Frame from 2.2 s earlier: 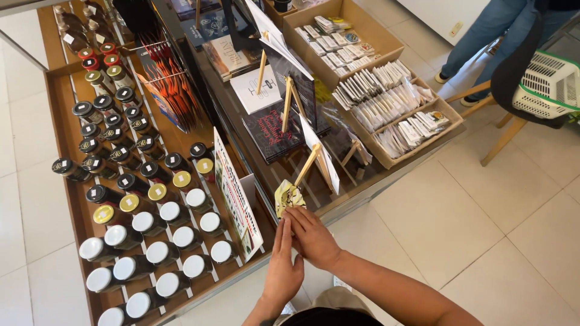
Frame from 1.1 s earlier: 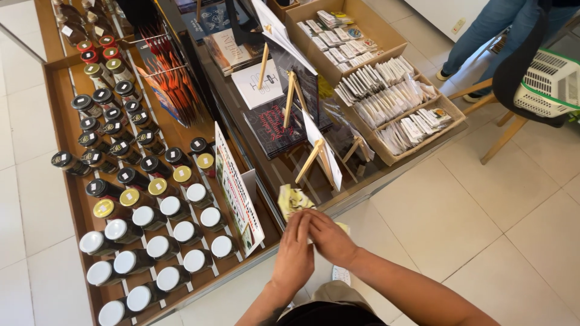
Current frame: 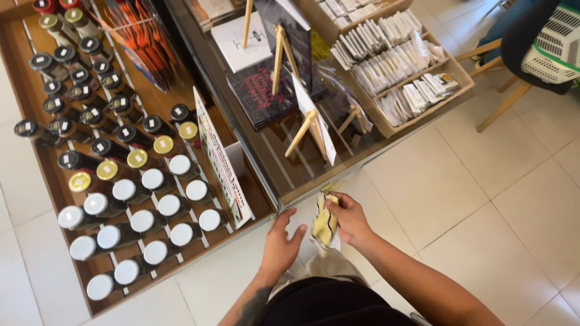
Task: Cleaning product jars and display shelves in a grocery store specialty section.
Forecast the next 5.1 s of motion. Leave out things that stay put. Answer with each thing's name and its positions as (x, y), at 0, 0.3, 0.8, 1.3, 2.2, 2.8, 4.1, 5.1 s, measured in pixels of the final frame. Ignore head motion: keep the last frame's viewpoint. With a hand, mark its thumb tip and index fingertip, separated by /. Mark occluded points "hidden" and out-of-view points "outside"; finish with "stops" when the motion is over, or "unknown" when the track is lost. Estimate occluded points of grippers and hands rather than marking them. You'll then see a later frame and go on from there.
yellow patterned cloth: (325, 220) (303, 203) (282, 182) (300, 185) (295, 201) (303, 207) (318, 197) (356, 172)
left hand: (300, 226)/(295, 210) (307, 225)/(299, 200) (289, 222)/(263, 191) (300, 226)/(284, 190) (290, 212)/(290, 210) (297, 211)/(296, 205) (311, 201)/(313, 198) (341, 184)/(348, 179)
right hand: (328, 202)/(327, 196) (309, 210)/(306, 189) (283, 208)/(273, 188) (304, 208)/(294, 192) (295, 206)/(302, 199) (310, 204)/(308, 196) (330, 190)/(326, 186) (358, 174)/(360, 168)

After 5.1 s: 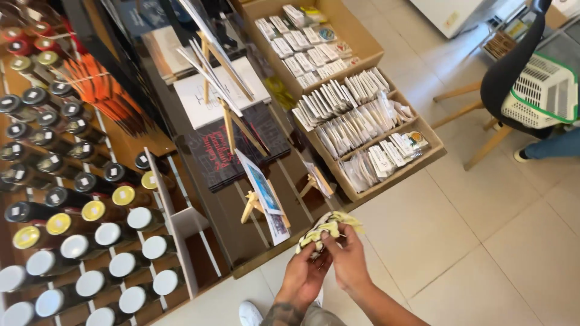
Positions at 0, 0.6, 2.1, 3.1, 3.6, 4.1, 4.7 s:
yellow patterned cloth: (325, 231) (282, 255) (287, 265) (264, 277) (263, 282) (250, 263) (257, 247)
left hand: (311, 243)/(318, 236) (269, 265)/(274, 259) (277, 266)/(276, 261) (262, 279)/(260, 273) (255, 303)/(230, 287) (260, 302)/(249, 273) (255, 297)/(253, 265)
right hand: (326, 235)/(329, 226) (284, 258)/(288, 242) (294, 259)/(289, 250) (280, 264)/(274, 260) (280, 285)/(276, 265) (268, 293)/(252, 273) (277, 272)/(261, 254)

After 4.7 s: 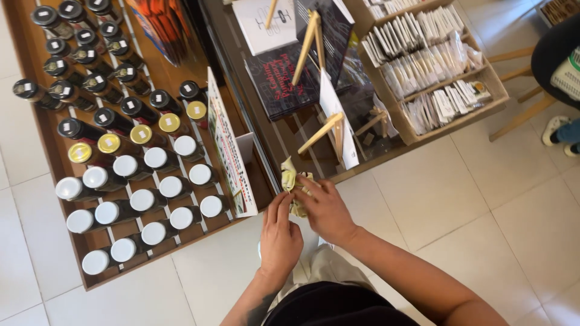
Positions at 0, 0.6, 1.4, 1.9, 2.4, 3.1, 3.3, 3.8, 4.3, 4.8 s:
yellow patterned cloth: (294, 184) (300, 181) (300, 167) (274, 198) (193, 178) (242, 150) (241, 168) (242, 150) (243, 133) (245, 133)
left hand: (288, 226)/(289, 199) (306, 218)/(311, 187) (305, 202)/(308, 173) (310, 224)/(269, 184) (187, 183)/(184, 169) (252, 162)/(241, 143) (246, 169)/(239, 164) (247, 154)/(240, 150) (249, 138)/(242, 132) (255, 144)/(242, 133)
right hand: (310, 208)/(298, 190) (314, 222)/(306, 200) (315, 213)/(310, 193) (307, 194)/(288, 181) (247, 165)/(243, 156) (278, 171)/(277, 155) (273, 172)/(274, 154) (279, 168)/(281, 150) (283, 162)/(285, 147) (285, 160)/(286, 147)

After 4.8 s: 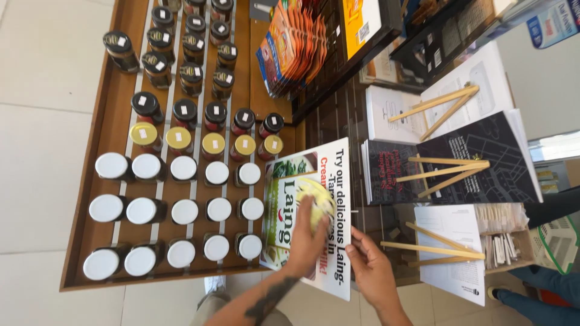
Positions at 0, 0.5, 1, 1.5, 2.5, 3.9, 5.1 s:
yellow patterned cloth: (314, 200) (319, 199) (328, 200) (329, 174) (277, 224) (306, 166) (297, 276)
left hand: (324, 219)/(309, 198) (330, 219)/(320, 197) (336, 225)/(326, 203) (336, 198)/(332, 179) (285, 227)/(272, 220) (317, 184)/(306, 167) (280, 287)/(289, 257)
right hand: (350, 247)/(349, 230) (355, 225)/(355, 213) (354, 228)/(354, 214) (352, 231)/(355, 214) (352, 229)/(354, 214) (348, 230)/(349, 217) (295, 316)/(295, 274)

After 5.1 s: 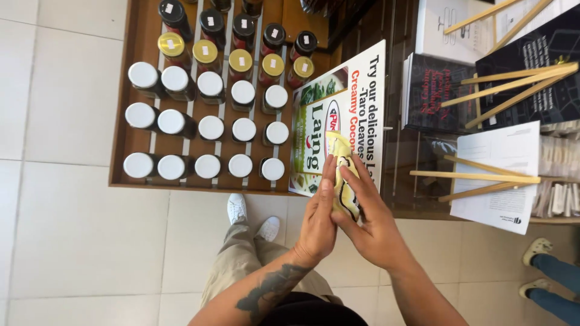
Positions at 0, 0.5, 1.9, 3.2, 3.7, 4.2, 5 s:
yellow patterned cloth: (343, 174) (289, 180) (276, 154) (279, 162) (275, 161) (275, 162) (274, 118)
left hand: (324, 183)/(334, 160) (269, 186)/(266, 170) (263, 174)/(262, 152) (234, 170)/(233, 140) (243, 170)/(236, 144) (243, 169)/(236, 144) (254, 141)/(260, 127)
right hand: (339, 208)/(342, 169) (287, 180)/(296, 164) (275, 180)/(273, 157) (278, 183)/(279, 163) (272, 183)/(273, 160) (271, 185)/(272, 162) (276, 134)/(269, 117)

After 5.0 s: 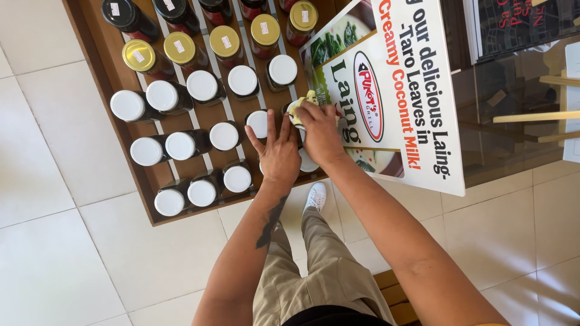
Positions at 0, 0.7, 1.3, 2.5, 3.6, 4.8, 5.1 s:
yellow patterned cloth: (304, 109) (269, 118) (306, 103) (276, 157) (238, 170) (224, 122) (183, 136)
left hand: (289, 141)/(290, 122) (263, 144)/(238, 105) (267, 149)/(250, 117) (274, 184)/(252, 152) (243, 191)/(210, 170) (207, 155)/(182, 141) (200, 159)/(181, 148)
right hand: (310, 126)/(298, 108) (276, 139)/(260, 123) (301, 123)/(298, 101) (285, 182)/(270, 164) (245, 181)/(236, 167) (230, 132)/(223, 108) (194, 149)/(178, 126)

